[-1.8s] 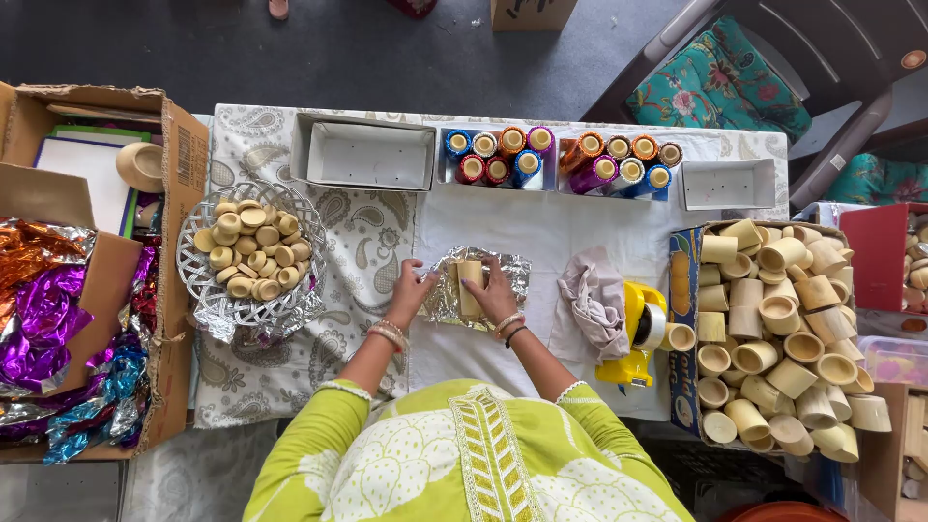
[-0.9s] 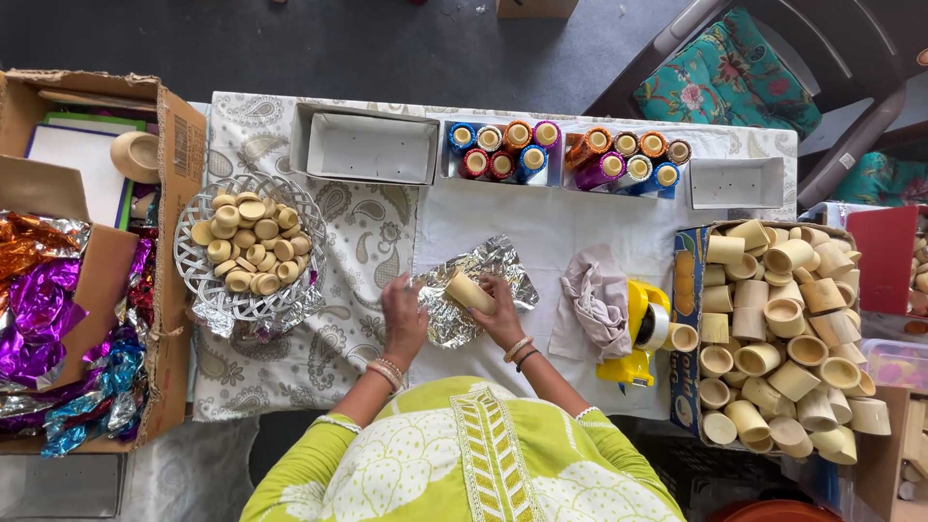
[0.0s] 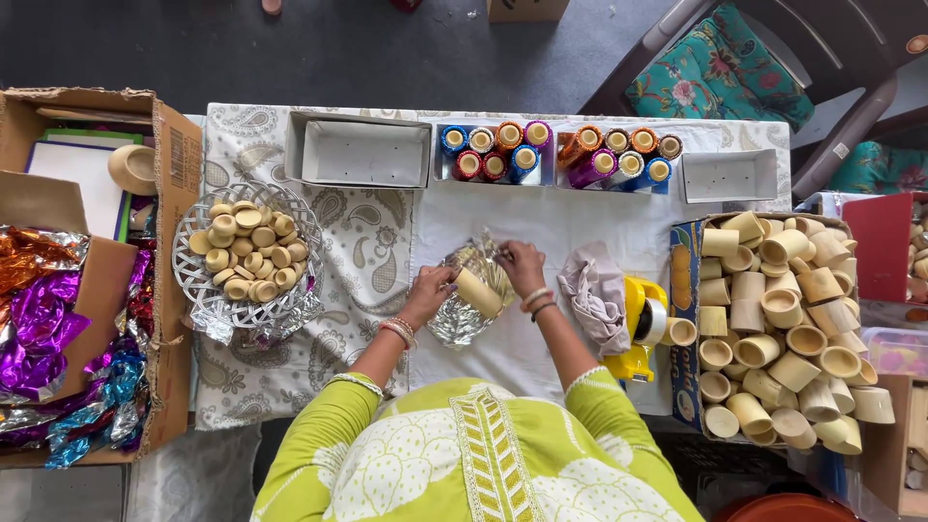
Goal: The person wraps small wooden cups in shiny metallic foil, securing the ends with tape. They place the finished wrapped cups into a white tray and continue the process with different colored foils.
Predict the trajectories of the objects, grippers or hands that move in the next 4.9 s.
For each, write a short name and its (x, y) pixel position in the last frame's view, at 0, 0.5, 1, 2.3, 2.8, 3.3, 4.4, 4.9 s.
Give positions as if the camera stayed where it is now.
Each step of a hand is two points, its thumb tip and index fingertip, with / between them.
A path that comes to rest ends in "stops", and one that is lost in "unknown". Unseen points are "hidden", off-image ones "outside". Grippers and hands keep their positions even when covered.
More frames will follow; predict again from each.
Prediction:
small wooden cup: (478, 293) (475, 278) (468, 277) hidden hidden hidden hidden hidden
orange and silver foil sheet: (471, 291) (471, 278) (473, 274) (480, 255) (474, 257) stops
left hand: (455, 287)/(454, 279) (450, 273)/(449, 266) (427, 284)/(434, 267) (460, 259)/(451, 257) (454, 254)/(446, 250) (467, 287)/(482, 270) stops
right hand: (495, 257)/(500, 248) (495, 264)/(502, 251) (481, 300)/(478, 275) (491, 283)/(490, 275) (488, 275)/(492, 258) (489, 276)/(494, 260) (497, 249)/(499, 247) (502, 284)/(500, 286)

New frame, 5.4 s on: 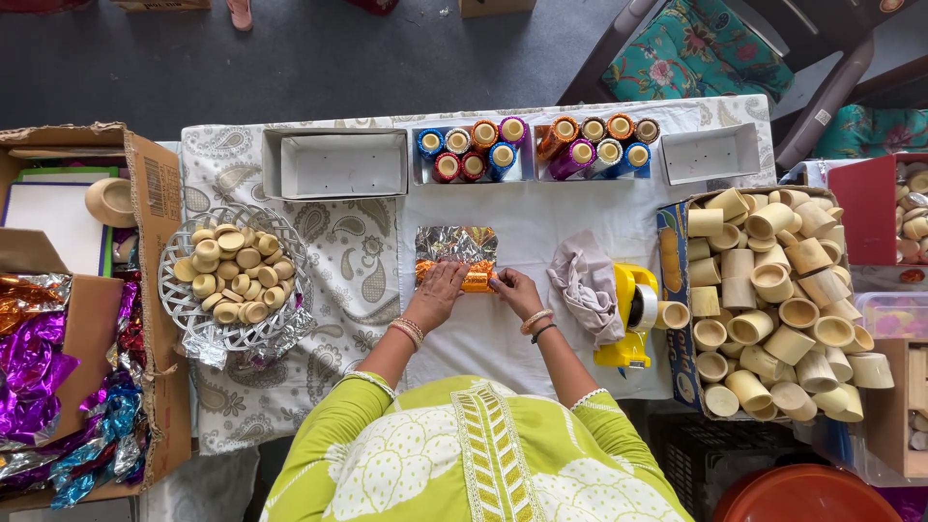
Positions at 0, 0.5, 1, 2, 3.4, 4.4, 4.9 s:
right hand: (491, 279)/(493, 283) (484, 279)/(492, 281) (490, 278)/(498, 275) (468, 300)/(472, 270) (657, 339)/(657, 344) (645, 360)/(649, 359) (534, 322)/(544, 317)

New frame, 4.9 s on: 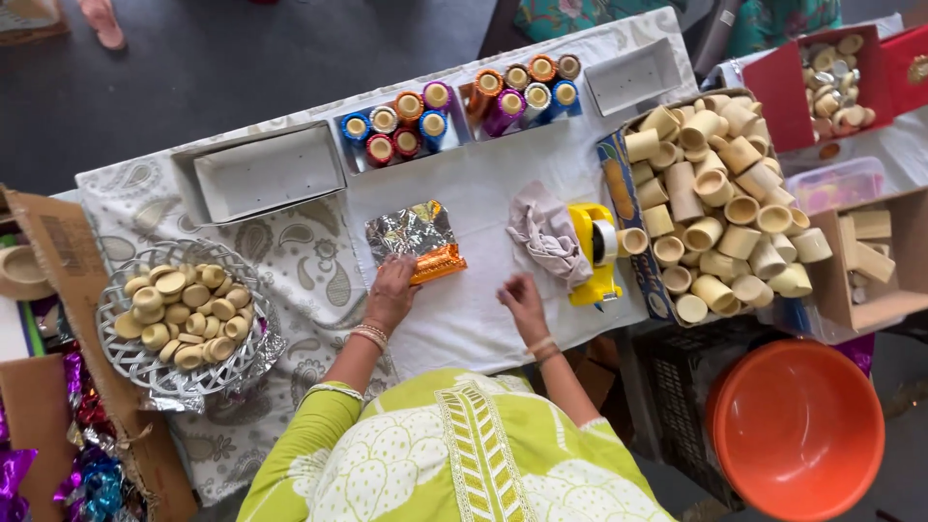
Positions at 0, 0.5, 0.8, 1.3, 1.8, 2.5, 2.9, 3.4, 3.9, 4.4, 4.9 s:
left hand: (419, 287)/(415, 261) (418, 291)/(415, 265) (418, 292)/(416, 266) (415, 291)/(416, 267) (417, 291)/(417, 264) (416, 278)/(409, 255) (397, 236)/(391, 218) (404, 244)/(402, 240) (404, 259)/(408, 258) (403, 281)/(408, 268) (389, 274)/(394, 259)
right hand: (499, 292)/(508, 284) (422, 254)/(428, 242) (424, 261)/(427, 246) (425, 259)/(424, 252) (431, 267)/(433, 265) (438, 275)/(423, 250) (436, 265)/(417, 233) (433, 261)/(420, 240) (432, 262)/(421, 234) (433, 261)/(437, 253) (431, 258)/(434, 252)

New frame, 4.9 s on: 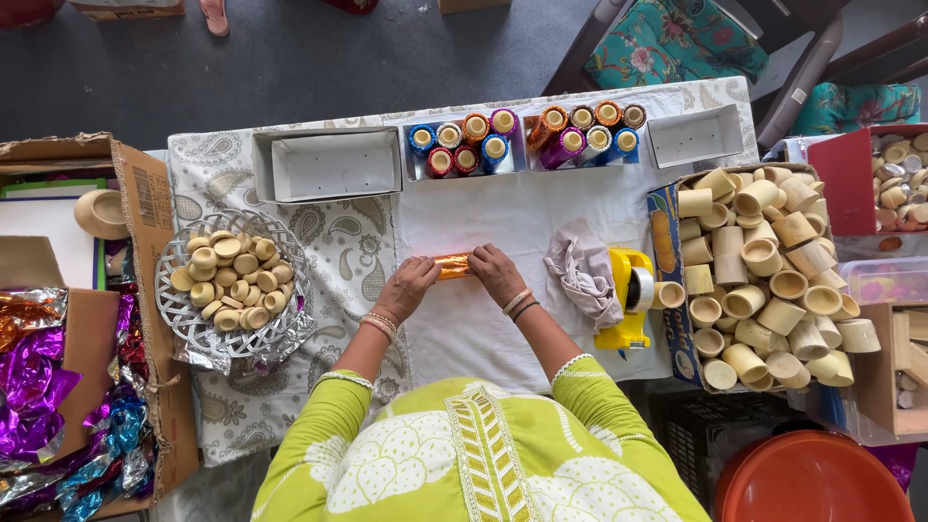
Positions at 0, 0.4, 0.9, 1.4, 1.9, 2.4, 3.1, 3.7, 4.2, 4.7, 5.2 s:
right hand: (470, 269)/(474, 264) (481, 273)/(472, 266) (480, 276)/(457, 260) (469, 273)/(458, 260) (459, 258)/(460, 256) (460, 254)/(461, 252) (456, 268)/(461, 260) (453, 267)/(457, 262) (455, 265)/(459, 262) (480, 238)/(481, 239) (457, 258)/(462, 256)

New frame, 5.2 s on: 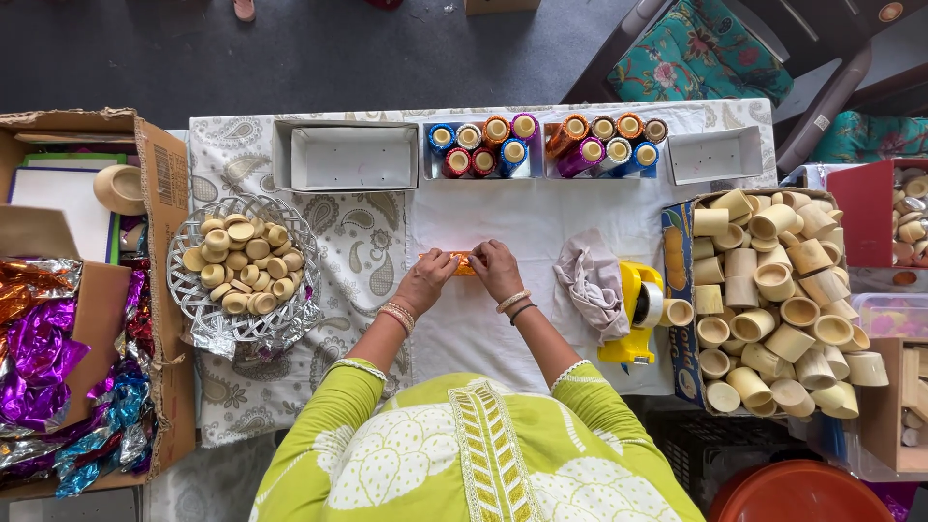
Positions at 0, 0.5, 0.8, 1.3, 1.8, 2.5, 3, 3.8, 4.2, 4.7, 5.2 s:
orange and silver foil sheet: (464, 264) (464, 263) (463, 262) (463, 263) (467, 264) (470, 261) (470, 264) (466, 255) (471, 256) (476, 253) (480, 250)
left hand: (438, 274)/(451, 264) (439, 273)/(452, 263) (440, 273)/(451, 264) (439, 273)/(451, 265) (439, 273)/(452, 263) (437, 272)/(449, 264) (436, 272)/(455, 255) (460, 271)/(453, 242) (463, 265)/(471, 240) (473, 253)/(473, 243) (472, 255)/(472, 247)
right hand: (470, 258)/(475, 256) (474, 248)/(477, 245) (474, 267)/(473, 264) (470, 263)/(475, 259) (478, 281)/(469, 269) (476, 296)/(472, 269) (489, 282)/(500, 267) (470, 263)/(481, 228) (477, 260)/(481, 242) (483, 257)/(486, 243) (485, 250)/(491, 236)

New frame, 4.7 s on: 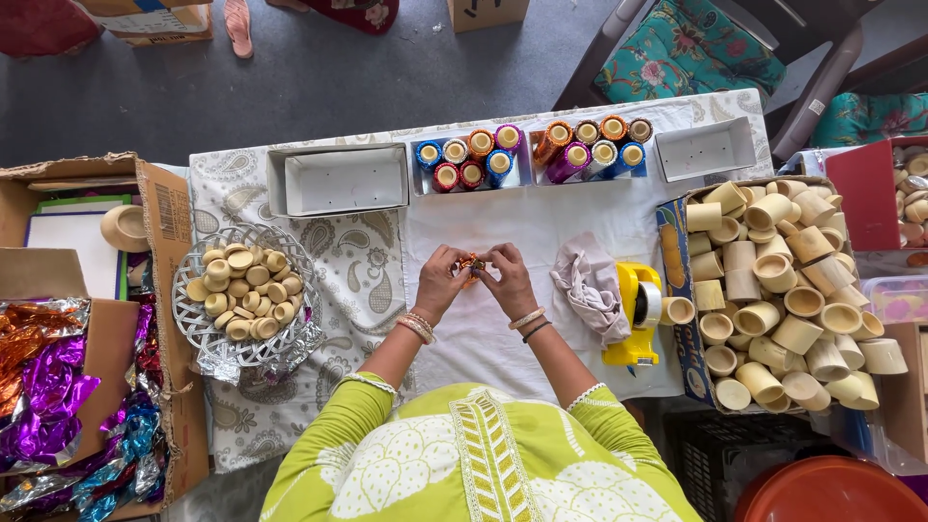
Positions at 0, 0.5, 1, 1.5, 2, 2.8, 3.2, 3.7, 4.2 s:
left hand: (469, 268)/(467, 258) (467, 269)/(466, 262) (468, 270)/(465, 259) (471, 270)/(471, 252) (465, 271)/(471, 262) (467, 298)/(470, 269) (464, 281)/(471, 262) (463, 279)/(471, 263) (469, 275)/(479, 261)
right hand: (478, 271)/(480, 257) (480, 263)/(484, 250) (476, 267)/(471, 251) (476, 265)/(479, 252) (482, 268)/(482, 253) (485, 261)/(488, 249) (497, 257)/(496, 258) (625, 322)/(630, 320) (667, 352)/(671, 346)

